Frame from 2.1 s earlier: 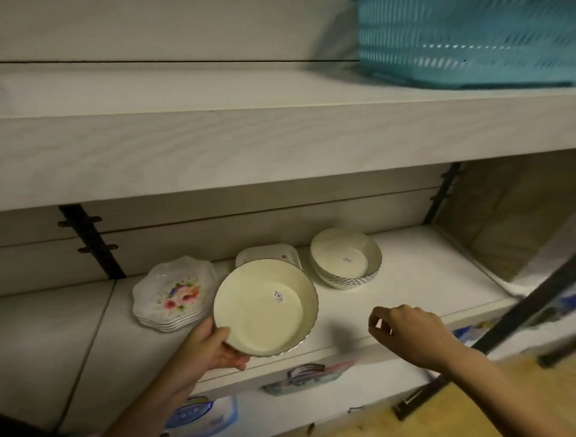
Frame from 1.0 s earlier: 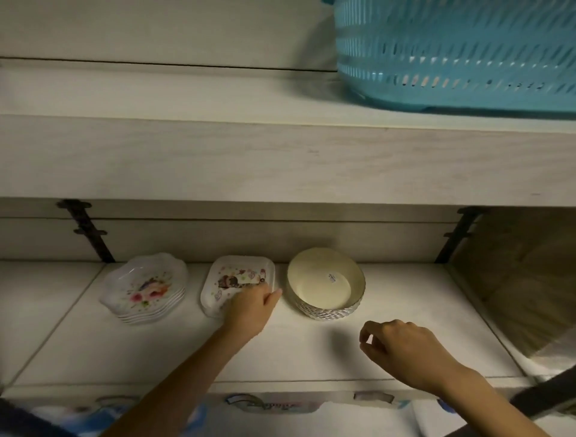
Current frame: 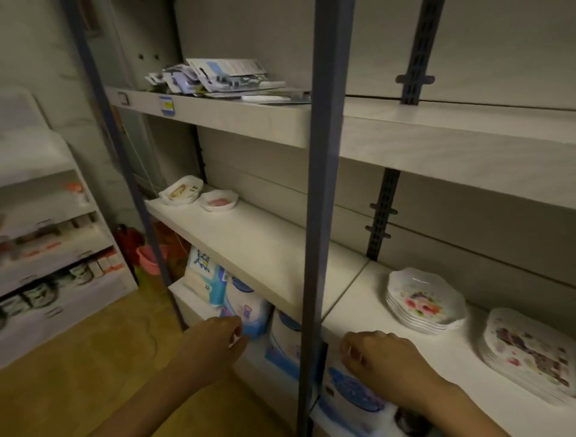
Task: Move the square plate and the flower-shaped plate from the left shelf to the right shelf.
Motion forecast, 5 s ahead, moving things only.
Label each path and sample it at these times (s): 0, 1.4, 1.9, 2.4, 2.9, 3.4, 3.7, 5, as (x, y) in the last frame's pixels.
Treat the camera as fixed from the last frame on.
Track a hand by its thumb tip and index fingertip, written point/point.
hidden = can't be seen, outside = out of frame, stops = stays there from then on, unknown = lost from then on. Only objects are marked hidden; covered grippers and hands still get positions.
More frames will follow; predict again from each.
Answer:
square plate with soup picture: (183, 188) (183, 188) (183, 188) (183, 188) (184, 188) (188, 193) (186, 183) (214, 235)
flower-shaped plate with pink flowers: (219, 200) (219, 200) (219, 200) (217, 199) (209, 200) (205, 201) (204, 199) (246, 260)
left hand: (253, 329)/(246, 331) (170, 200)/(166, 203) (160, 186)/(157, 188) (155, 185)/(157, 186) (171, 181)/(171, 179) (179, 180)/(178, 185) (174, 168)/(172, 176) (200, 216)/(201, 217)
right hand: (340, 349)/(343, 354) (208, 207)/(212, 210) (197, 202)/(206, 207) (208, 203)/(219, 215) (209, 205)/(215, 212) (205, 206)/(212, 214) (206, 206)/(211, 211) (269, 275)/(268, 274)

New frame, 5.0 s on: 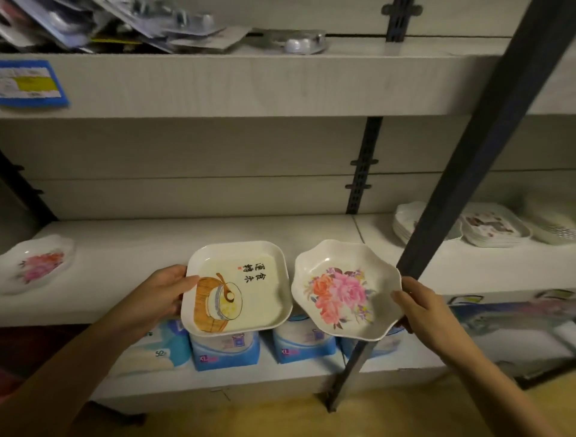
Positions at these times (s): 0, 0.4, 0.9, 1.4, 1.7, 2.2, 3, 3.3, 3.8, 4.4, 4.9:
square plate with soup picture: (238, 287) (313, 307) (425, 322) (471, 298) (478, 277) (465, 261) (469, 252) (498, 237) (493, 220) stops
flower-shaped plate with pink flowers: (347, 290) (441, 322) (549, 306) (554, 266) (499, 229) (421, 217) stops
left hand: (201, 276)/(210, 276) (285, 287)/(293, 288) (400, 303)/(410, 302) (454, 286)/(460, 287) (462, 273)/(470, 272) (452, 259)/(459, 256) (463, 247)/(456, 245) (497, 235)/(500, 229) (515, 225)/(495, 229) (524, 232)/(526, 235) (519, 281)/(517, 287)
right hand: (391, 288)/(380, 288) (490, 316)/(479, 326) outside outside (537, 225)/(530, 230) (446, 219)/(440, 225) (512, 226)/(498, 227) outside/(573, 239) outside outside outside

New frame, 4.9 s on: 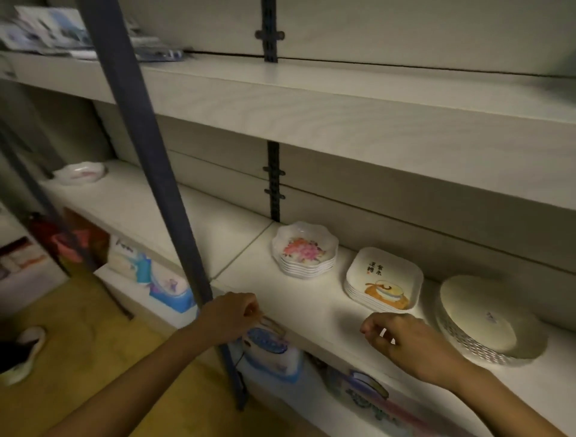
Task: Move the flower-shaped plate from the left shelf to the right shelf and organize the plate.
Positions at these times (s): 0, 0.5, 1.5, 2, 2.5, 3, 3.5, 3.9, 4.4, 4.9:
flower-shaped plate with pink flowers: (79, 173) (79, 173) (79, 173) (79, 173) (80, 173) (79, 182) (78, 234) (104, 292) (218, 316) (278, 254)
left hand: (264, 310)/(257, 314) (114, 301)/(113, 307) (9, 192)/(6, 199) (42, 173)/(42, 179) (62, 180)/(68, 184) (56, 180)/(63, 179) (57, 218)/(58, 219) (87, 262)/(89, 265) (190, 286)/(197, 289) (245, 246)/(245, 249)
right hand: (362, 329)/(356, 335) (183, 296)/(185, 299) (67, 184)/(72, 189) (83, 177)/(91, 180) (79, 181)/(88, 184) (72, 202)/(84, 204) (55, 269)/(70, 272) (71, 360)/(93, 358) (210, 426)/(227, 419) (318, 356)/(323, 350)

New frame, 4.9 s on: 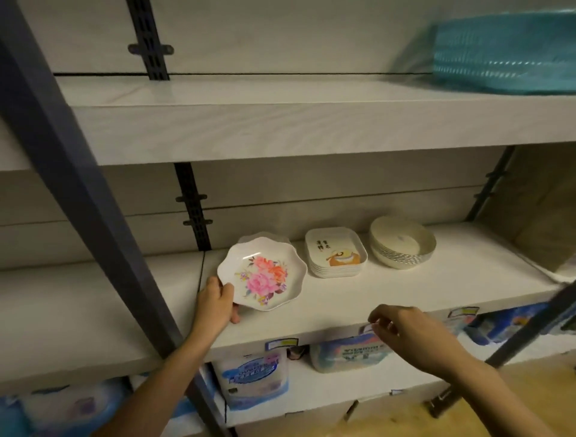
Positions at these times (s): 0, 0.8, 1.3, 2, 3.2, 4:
flower-shaped plate with pink flowers: (262, 272) (263, 249) (264, 250) (264, 250) (312, 258) (471, 264)
stack of flower-shaped plates: (262, 265) (262, 265) (262, 265) (264, 264) (310, 271) (468, 274)
left hand: (228, 283)/(228, 286) (234, 252)/(228, 255) (241, 253)/(220, 255) (241, 267)/(238, 256) (290, 276)/(296, 263) (444, 272)/(442, 273)
right hand: (370, 323)/(364, 318) (368, 272)/(361, 271) (362, 274)/(355, 273) (278, 257)/(290, 257) (338, 276)/(329, 277) (493, 277)/(481, 277)

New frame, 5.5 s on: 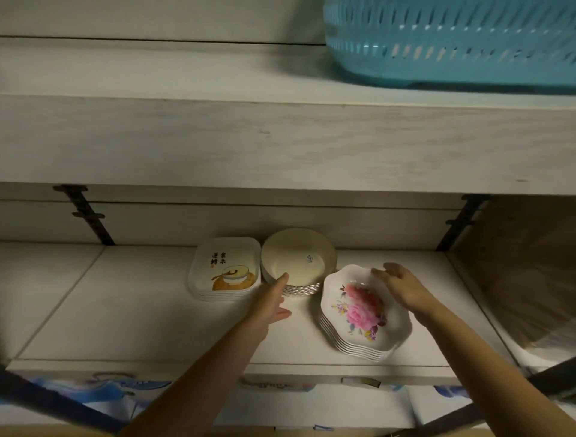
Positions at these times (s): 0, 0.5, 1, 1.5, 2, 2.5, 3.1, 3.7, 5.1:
round cream plate: (299, 257) (297, 257) (299, 244) (229, 241) (125, 276) (130, 295) (132, 296) (124, 293) (124, 293)
square plate with soup picture: (226, 265) (226, 265) (226, 265) (226, 265) (226, 265) (226, 265) (214, 266) (223, 266) (241, 304)
stack of round cream plates: (299, 265) (297, 263) (300, 252) (232, 250) (130, 285) (135, 302) (135, 302) (126, 299) (126, 299)
stack of square plates: (225, 272) (225, 272) (225, 272) (225, 272) (225, 272) (225, 272) (211, 274) (222, 274) (238, 313)
left hand: (290, 273)/(281, 285) (282, 278)/(276, 281) (282, 267)/(275, 266) (198, 263)/(199, 261) (79, 292)/(88, 290) (81, 303)/(92, 307) (101, 271)/(99, 263) (195, 258)/(193, 251) (196, 315)/(208, 304)

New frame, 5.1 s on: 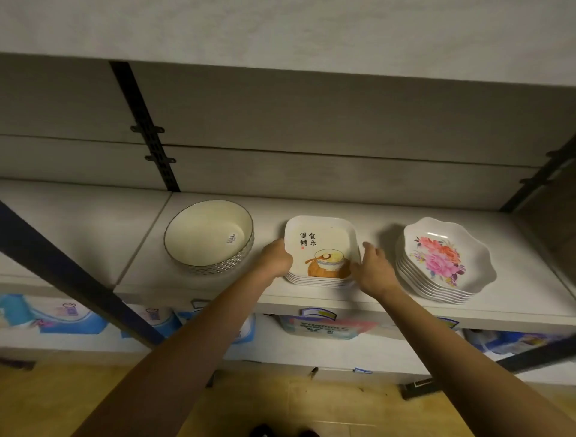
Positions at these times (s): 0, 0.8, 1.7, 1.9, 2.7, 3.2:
stack of round cream plates: (209, 241) (219, 241) stops
left hand: (281, 255)/(286, 247) (182, 236)/(188, 233) (290, 257)/(283, 245) (288, 257)/(284, 258) (415, 252)/(401, 237) (414, 258)/(411, 252)
right hand: (353, 262)/(360, 252) (233, 247)/(242, 243) (350, 263)/(360, 251) (352, 263)/(351, 255) (487, 249)/(490, 235) (478, 256)/(464, 247)

